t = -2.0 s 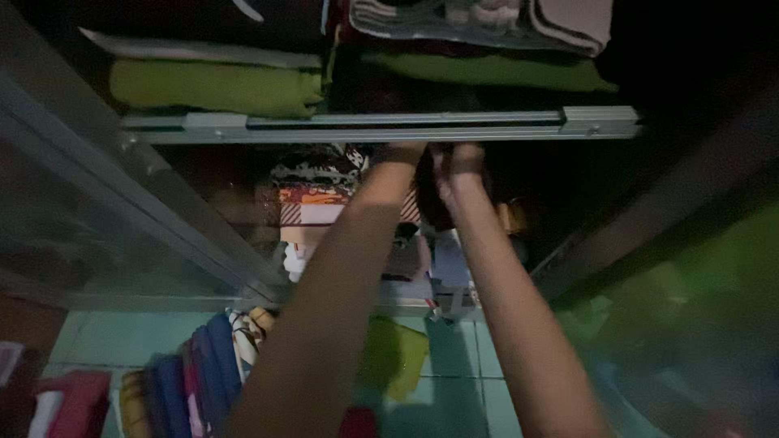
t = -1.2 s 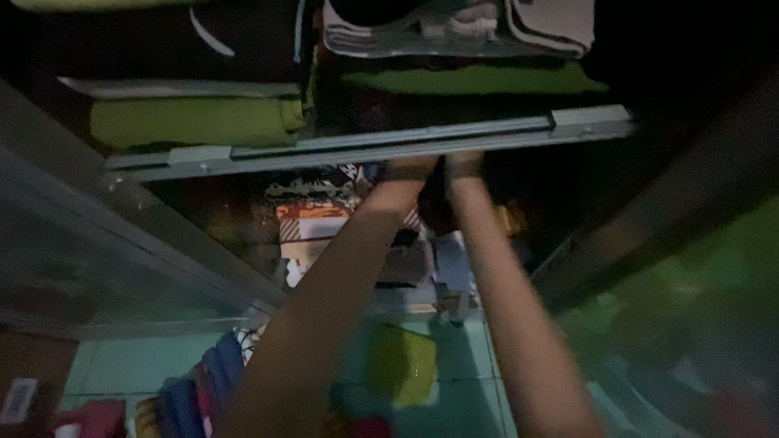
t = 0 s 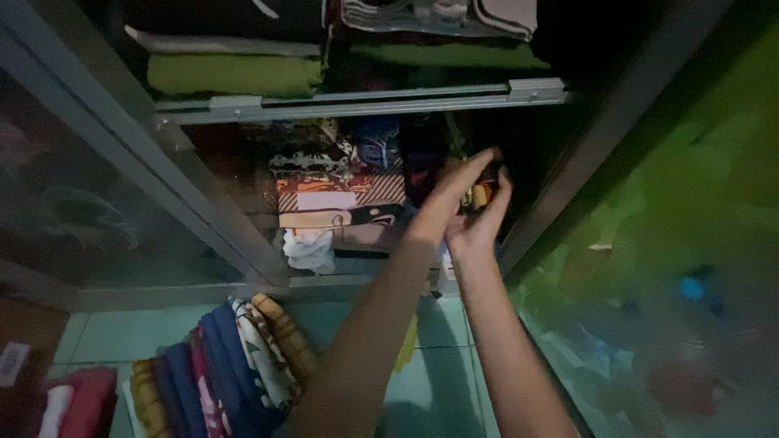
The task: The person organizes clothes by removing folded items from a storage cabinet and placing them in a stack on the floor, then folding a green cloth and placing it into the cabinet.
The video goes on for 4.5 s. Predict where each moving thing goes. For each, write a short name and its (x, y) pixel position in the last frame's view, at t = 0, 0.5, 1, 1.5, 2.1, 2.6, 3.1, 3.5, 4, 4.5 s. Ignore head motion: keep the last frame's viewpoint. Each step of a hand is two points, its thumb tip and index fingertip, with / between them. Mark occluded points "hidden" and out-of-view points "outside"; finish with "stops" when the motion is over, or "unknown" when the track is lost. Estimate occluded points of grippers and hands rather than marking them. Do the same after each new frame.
folded bundle of black floral and yellow clothes: (477, 180) (460, 195) (465, 205) (463, 196) (479, 150) (474, 141) (470, 134) hidden hidden hidden
left hand: (495, 157)/(490, 171) (479, 186)/(427, 171) (454, 106)/(447, 102) (424, 99)/(418, 93) (427, 107)/(424, 97) (425, 111)/(423, 98) (431, 125)/(434, 106) (435, 174)/(438, 156) (417, 263)/(418, 230) (382, 426)/(351, 391)
right hand: (509, 176)/(478, 160) (477, 233)/(469, 228) (484, 242)/(462, 237) (478, 239)/(459, 231) (506, 139)/(489, 129) (492, 62)/(477, 59) (485, 92)/(460, 87) (463, 151)/(448, 148) (436, 234)/(425, 236) (397, 364)/(395, 365)

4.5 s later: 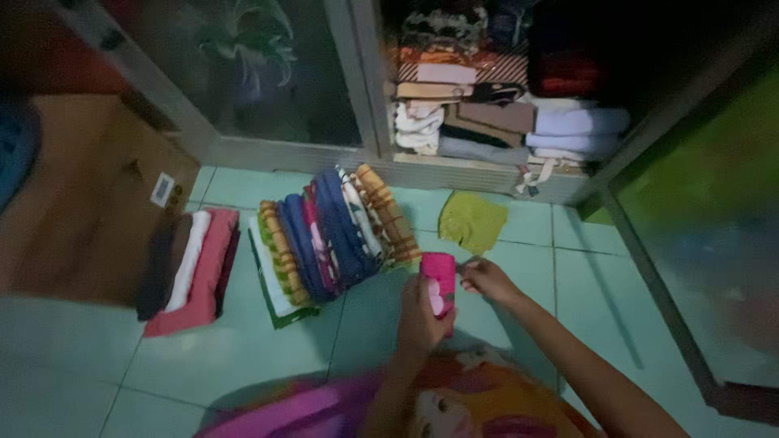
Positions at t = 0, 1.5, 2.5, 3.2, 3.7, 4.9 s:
pink and white folded cloth: (438, 287) (447, 267) (463, 270) (543, 172) (615, 6) hidden
stack of folded clothes with plaid top: (331, 241) (331, 241) (277, 251) (283, 227) stops
left hand: (452, 313)/(428, 279) (464, 297)/(449, 285) (350, 255)/(341, 242) (529, 132)/(540, 128) (553, 50)/(541, 47) (563, 2)/outside
right hand: (465, 270)/(463, 271) (456, 326)/(461, 281) (474, 290)/(482, 277) (554, 201)/(551, 196) (612, 12)/(610, 5) outside

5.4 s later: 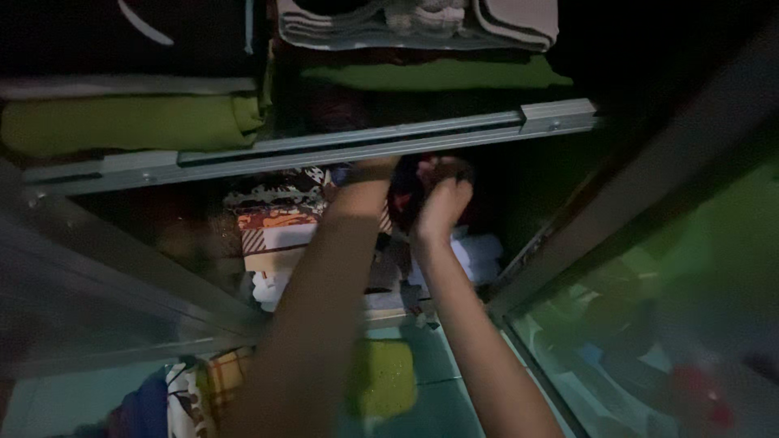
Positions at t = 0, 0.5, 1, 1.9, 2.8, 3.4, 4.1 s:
left hand: (409, 107)/(398, 93) (424, 145)/(419, 146) (408, 167)/(410, 165) (428, 184)/(414, 169) (391, 104)/(380, 88) (394, 112)/(374, 88) (359, 344)/(320, 333)
right hand: (447, 168)/(443, 161) (455, 155)/(442, 174) (459, 108)/(460, 104) (449, 136)/(447, 130) (456, 135)/(468, 124) (450, 134)/(467, 122) (400, 325)/(390, 296)

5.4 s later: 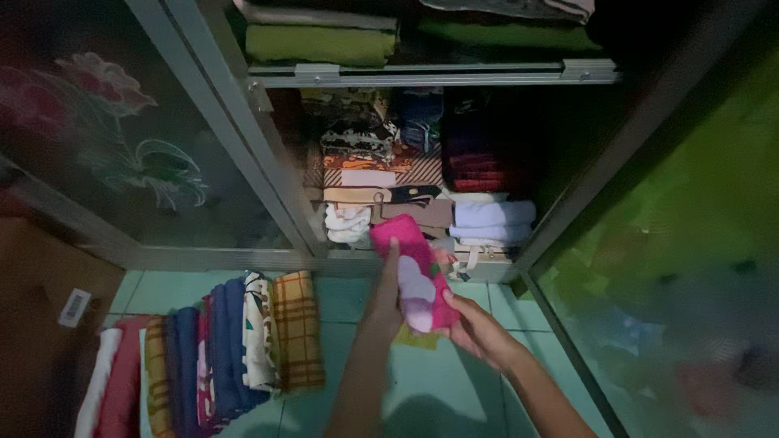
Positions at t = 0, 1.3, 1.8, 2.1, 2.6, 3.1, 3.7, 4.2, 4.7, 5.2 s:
left hand: (397, 238)/(436, 244) (463, 135)/(457, 115) (427, 172)/(431, 166) (423, 169)/(427, 166) (422, 174)/(424, 174) (418, 173)/(421, 175) (419, 178)/(421, 179) (397, 198)/(404, 199) (379, 285)/(381, 281) (302, 415)/(306, 405)
right hand: (449, 288)/(422, 289) (513, 58)/(512, 49) (518, 38)/(516, 33) (502, 50)/(499, 46) (517, 46)/(514, 45) (520, 49)/(517, 49) (480, 105)/(486, 104) (421, 125)/(426, 118) (434, 214)/(435, 209) (380, 378)/(381, 375)

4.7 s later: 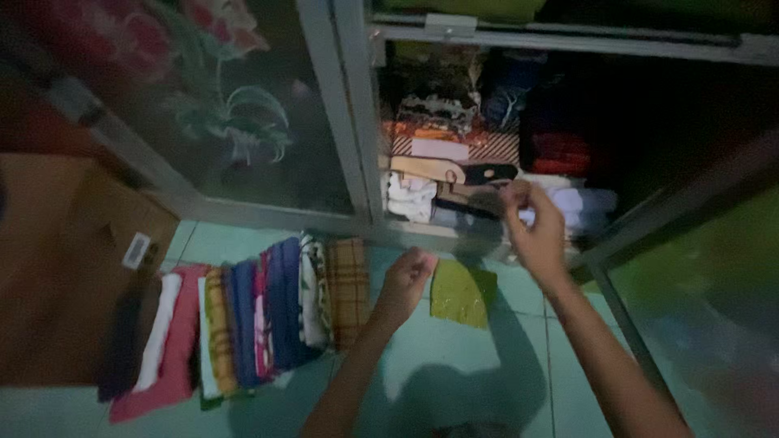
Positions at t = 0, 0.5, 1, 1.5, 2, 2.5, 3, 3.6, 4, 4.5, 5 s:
small green cloth: (463, 293) (463, 293) (463, 293) (463, 293) (463, 293) (463, 293) (463, 293) (465, 301) (458, 330) (466, 360) (462, 363)
left hand: (431, 267)/(432, 262) (338, 382)/(341, 372) (338, 396)/(339, 388) (354, 404)/(354, 392) (362, 406)/(358, 402) (393, 385)/(390, 376) (377, 337)/(368, 315) (407, 321)/(383, 300) (446, 320)/(455, 288) (444, 381)/(451, 357) (443, 362)/(436, 326)
right hand: (509, 200)/(509, 195) (424, 359)/(424, 356) (408, 394)/(406, 388) (427, 353)/(427, 350) (512, 321)/(513, 314) (427, 333)/(416, 334) (443, 326)/(441, 299) (477, 283)/(495, 271) (464, 329)/(466, 299) (488, 388)/(477, 364) (471, 370)/(484, 331)

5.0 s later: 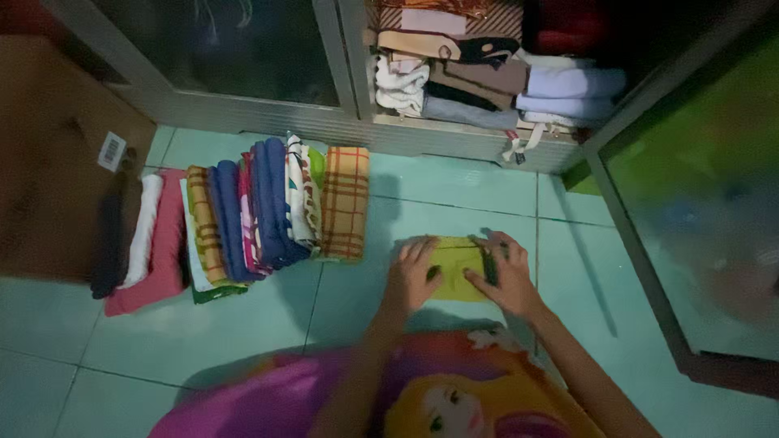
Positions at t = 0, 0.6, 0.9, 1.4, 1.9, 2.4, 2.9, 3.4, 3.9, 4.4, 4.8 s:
small green cloth: (458, 268) (457, 256) (460, 267) (466, 256) stops
left hand: (440, 273)/(433, 238) (444, 288)/(443, 269) (452, 329)/(455, 312) (464, 276)/(459, 258) (451, 326)/(447, 302) (464, 313)/(450, 292) (456, 283)/(448, 282) (445, 290)/(439, 274) (454, 307)/(450, 282) (454, 284)/(442, 276) (449, 275)/(438, 276)
right hand: (467, 278)/(481, 240) (484, 297)/(477, 279) (494, 323)/(478, 282) (494, 311)/(480, 288) (493, 312)/(488, 295) (500, 293)/(496, 288) (502, 282)/(505, 292) (496, 288)/(509, 294) (491, 301)/(486, 277) (503, 285)/(509, 278) (499, 277)/(506, 277)

